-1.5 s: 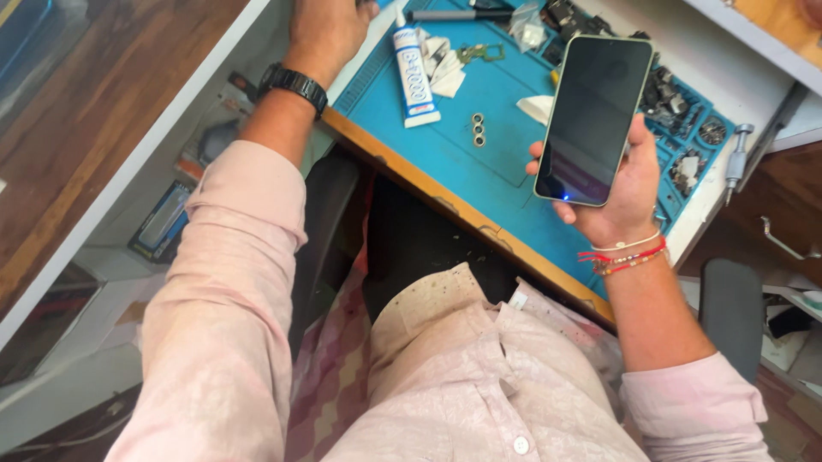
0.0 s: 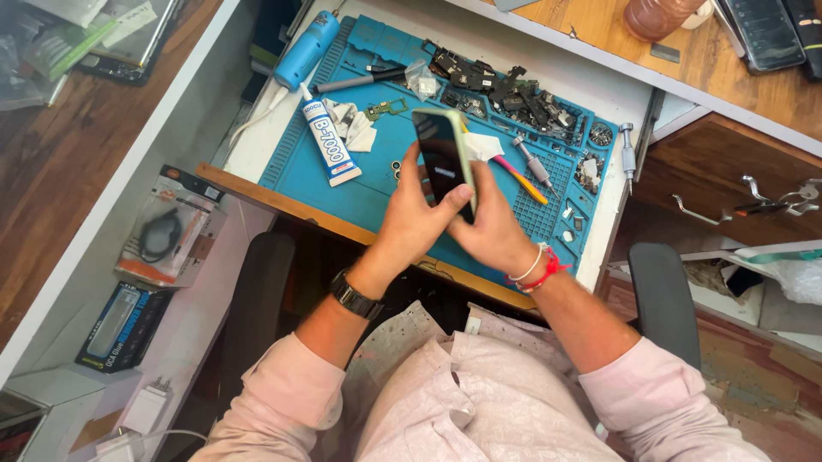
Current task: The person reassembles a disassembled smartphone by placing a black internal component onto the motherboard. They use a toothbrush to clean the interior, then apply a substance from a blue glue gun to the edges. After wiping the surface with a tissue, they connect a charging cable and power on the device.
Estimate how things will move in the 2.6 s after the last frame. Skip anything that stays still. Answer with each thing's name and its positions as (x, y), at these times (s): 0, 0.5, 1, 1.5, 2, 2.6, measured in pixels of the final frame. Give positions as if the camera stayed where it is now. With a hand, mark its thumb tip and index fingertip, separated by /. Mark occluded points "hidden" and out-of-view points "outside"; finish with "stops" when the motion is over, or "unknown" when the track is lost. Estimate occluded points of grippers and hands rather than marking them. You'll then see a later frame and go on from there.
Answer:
smartphone with pale green frame and open back: (444, 160) (301, 147) (338, 161) (349, 180) (377, 198) (400, 218)
left hand: (467, 191)/(421, 139) (274, 137)/(325, 113) (293, 142)/(356, 125) (302, 142)/(378, 139) (338, 156)/(403, 163) (368, 171)/(426, 196)
right hand: (439, 213)/(453, 163) (448, 199)/(475, 137) (437, 213)/(435, 194) (437, 215)/(434, 196) (431, 230)/(433, 186) (409, 283)/(409, 209)

